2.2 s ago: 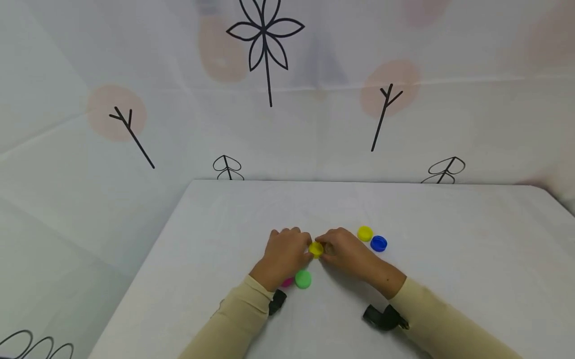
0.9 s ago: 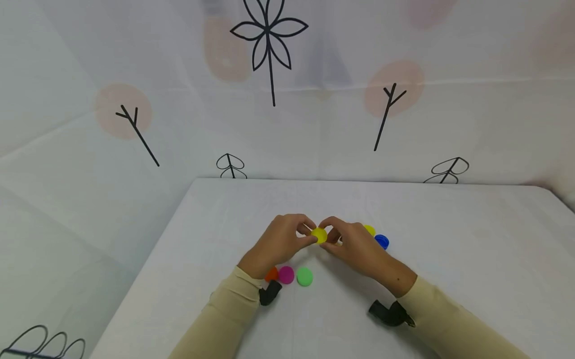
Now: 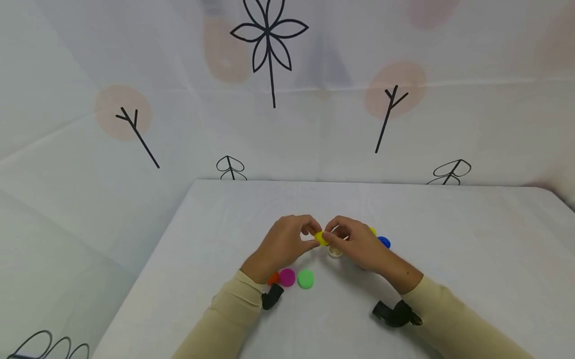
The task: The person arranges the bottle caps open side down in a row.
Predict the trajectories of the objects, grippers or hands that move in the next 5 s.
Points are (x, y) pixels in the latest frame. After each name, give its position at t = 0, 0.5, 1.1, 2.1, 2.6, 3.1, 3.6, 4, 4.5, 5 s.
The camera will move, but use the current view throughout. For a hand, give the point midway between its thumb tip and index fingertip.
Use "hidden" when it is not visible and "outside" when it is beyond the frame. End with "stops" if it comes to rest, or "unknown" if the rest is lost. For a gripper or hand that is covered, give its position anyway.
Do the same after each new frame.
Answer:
yellow bottle cap: (321, 238) (320, 234) (322, 231) (321, 228) (320, 230) (319, 233) (319, 252) (320, 267) (322, 271) (324, 278)
left hand: (329, 240) (326, 238) (327, 234) (327, 232) (326, 234) (324, 237) (324, 258) (324, 273) (325, 278) (327, 283)
right hand: (332, 237) (332, 236) (332, 232) (332, 231) (331, 233) (330, 236) (329, 257) (329, 270) (333, 276) (337, 282)

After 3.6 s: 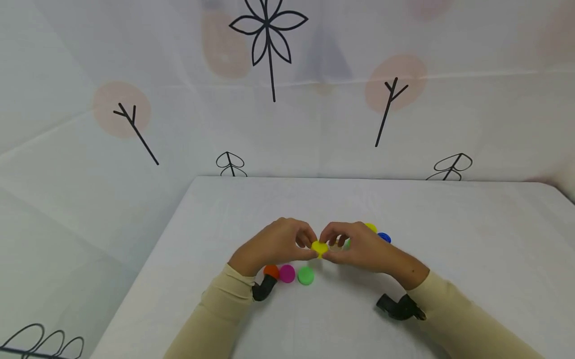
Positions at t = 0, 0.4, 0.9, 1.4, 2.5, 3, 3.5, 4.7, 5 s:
yellow bottle cap: (320, 247) (321, 263) (323, 267) (325, 274) stops
left hand: (325, 253) (325, 268) (326, 273) (328, 279) (328, 278) (340, 250) (341, 244) (341, 247) (341, 239)
right hand: (330, 252) (330, 265) (334, 271) (338, 278) (339, 277) (346, 247) (348, 243) (348, 252) (348, 247)

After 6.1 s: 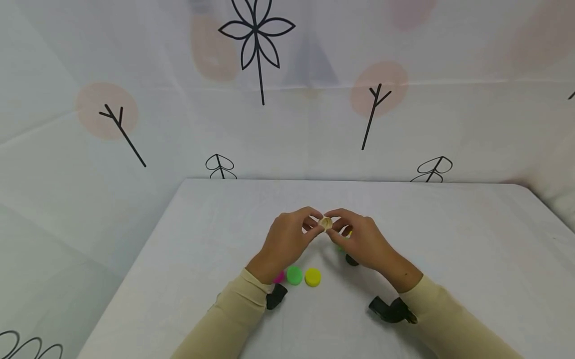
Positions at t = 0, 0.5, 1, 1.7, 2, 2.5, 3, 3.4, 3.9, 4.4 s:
white bottle cap: (325, 223) (325, 224) (328, 223) (336, 242) (337, 248) (336, 260) (335, 268) (334, 272) stops
left hand: (332, 224) (334, 228) (335, 228) (345, 247) (343, 252) (344, 266) (341, 273) (339, 276) stops
right hand: (334, 226) (335, 224) (338, 226) (345, 246) (346, 253) (345, 266) (345, 274) (344, 277) stops

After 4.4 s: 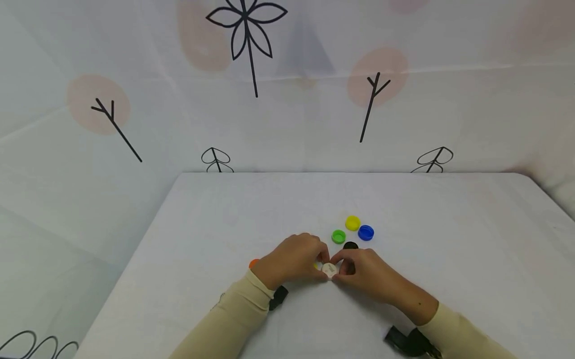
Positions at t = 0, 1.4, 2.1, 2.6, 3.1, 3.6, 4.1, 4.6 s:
left hand: (333, 273) (352, 254) (351, 258) (352, 251) stops
right hand: (340, 275) (363, 253) (361, 259) (358, 255) (358, 249) stops

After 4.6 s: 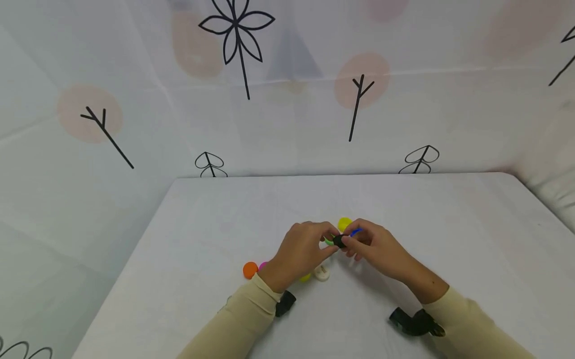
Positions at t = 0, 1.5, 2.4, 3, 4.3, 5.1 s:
black bottle cap: (340, 240) (338, 246) (338, 257) (339, 262) (340, 269) (340, 269)
left hand: (347, 244) (343, 249) (343, 261) (343, 265) (345, 270) (345, 271)
right hand: (352, 241) (349, 250) (350, 261) (350, 266) (351, 273) (352, 273)

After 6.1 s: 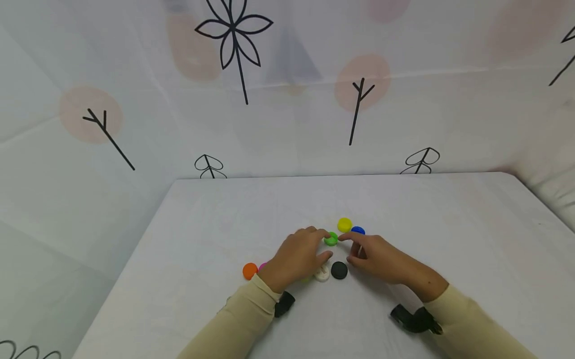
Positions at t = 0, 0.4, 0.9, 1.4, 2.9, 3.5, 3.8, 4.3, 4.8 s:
bright green bottle cap: (332, 238) (332, 238) (333, 239) (333, 243) (331, 230) (333, 234) (345, 238) (359, 264) (360, 271)
left hand: (339, 248) (338, 245) (339, 250) (340, 252) (339, 230) (342, 232) (349, 240) (362, 267) (363, 275)
right hand: (351, 252) (347, 243) (345, 244) (345, 246) (340, 233) (345, 235) (355, 245) (370, 270) (369, 276)

